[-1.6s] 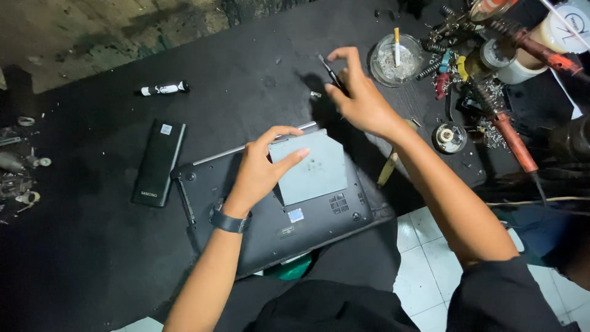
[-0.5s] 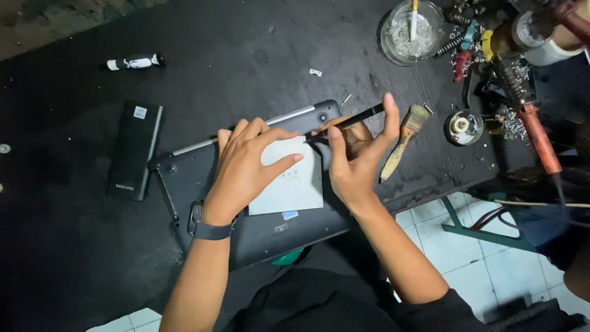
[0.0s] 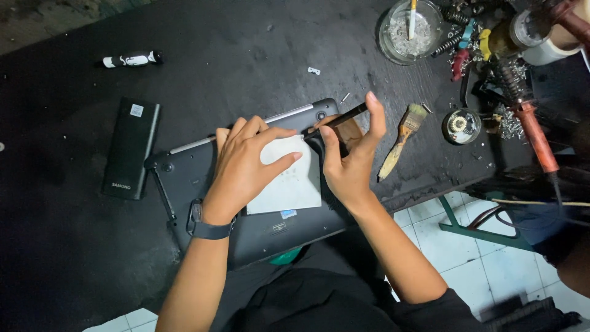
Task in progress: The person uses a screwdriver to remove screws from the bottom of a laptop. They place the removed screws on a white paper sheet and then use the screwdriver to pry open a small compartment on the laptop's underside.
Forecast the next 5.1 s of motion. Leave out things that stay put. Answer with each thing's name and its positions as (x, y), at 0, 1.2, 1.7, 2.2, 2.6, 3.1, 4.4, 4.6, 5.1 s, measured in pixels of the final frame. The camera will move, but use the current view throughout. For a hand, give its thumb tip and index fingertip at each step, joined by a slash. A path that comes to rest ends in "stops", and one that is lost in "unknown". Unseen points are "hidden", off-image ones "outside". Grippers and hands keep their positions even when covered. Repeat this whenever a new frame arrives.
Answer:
black precision screwdriver: (339, 119) (328, 127) (332, 129) (333, 131) (329, 132) (359, 117) hidden hidden (319, 114)
silver laptop optical drive: (285, 175) (285, 177) (284, 178) (285, 177) (284, 178) (284, 178) (281, 180) (282, 180) (285, 190)
left hand: (295, 155)/(294, 136) (294, 157)/(293, 138) (295, 157)/(292, 139) (296, 157)/(293, 138) (295, 157)/(293, 139) (294, 159)/(291, 139) (291, 161)/(289, 140) (291, 159)/(290, 140) (292, 167)/(281, 149)
right hand: (330, 124)/(373, 94) (310, 136)/(353, 111) (310, 137)/(359, 111) (314, 134)/(361, 111) (310, 136)/(355, 110) (336, 111)/(390, 107) (329, 101)/(290, 76) (336, 106)/(291, 71) (326, 144)/(325, 95)

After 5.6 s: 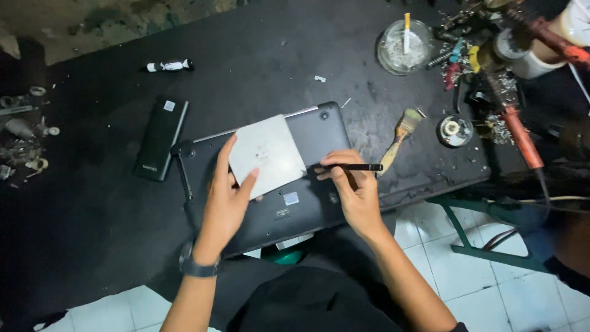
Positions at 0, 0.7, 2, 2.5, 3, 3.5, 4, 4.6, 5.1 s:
black precision screwdriver: (348, 167) (332, 154) (327, 154) (309, 161) (306, 161) (310, 159) (311, 159) (313, 161) (319, 158)
left hand: (256, 168)/(241, 128) (298, 184)/(298, 151) (298, 174)/(299, 151) stops
right hand: (336, 164)/(322, 162) (323, 159)/(351, 142) (317, 160)/(342, 145) (311, 167)/(314, 159) (309, 169)/(314, 151) (306, 166)/(316, 145) (306, 166)/(322, 142) (309, 167)/(320, 142) (310, 168)/(331, 138)

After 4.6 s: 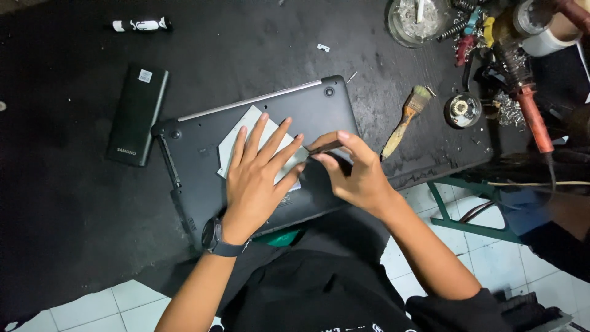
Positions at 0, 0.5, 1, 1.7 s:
black precision screwdriver: (324, 148) (332, 145) (362, 136) (360, 146)
silver laptop optical drive: (262, 150) (261, 150) (264, 151) (275, 159)
left hand: (304, 164)/(303, 138) (304, 164)/(303, 137) (307, 168)/(303, 138) (300, 95)/(301, 91)
right hand: (317, 153)/(336, 127) (318, 154)/(349, 124) (346, 144)/(414, 107) (348, 156)/(407, 120)

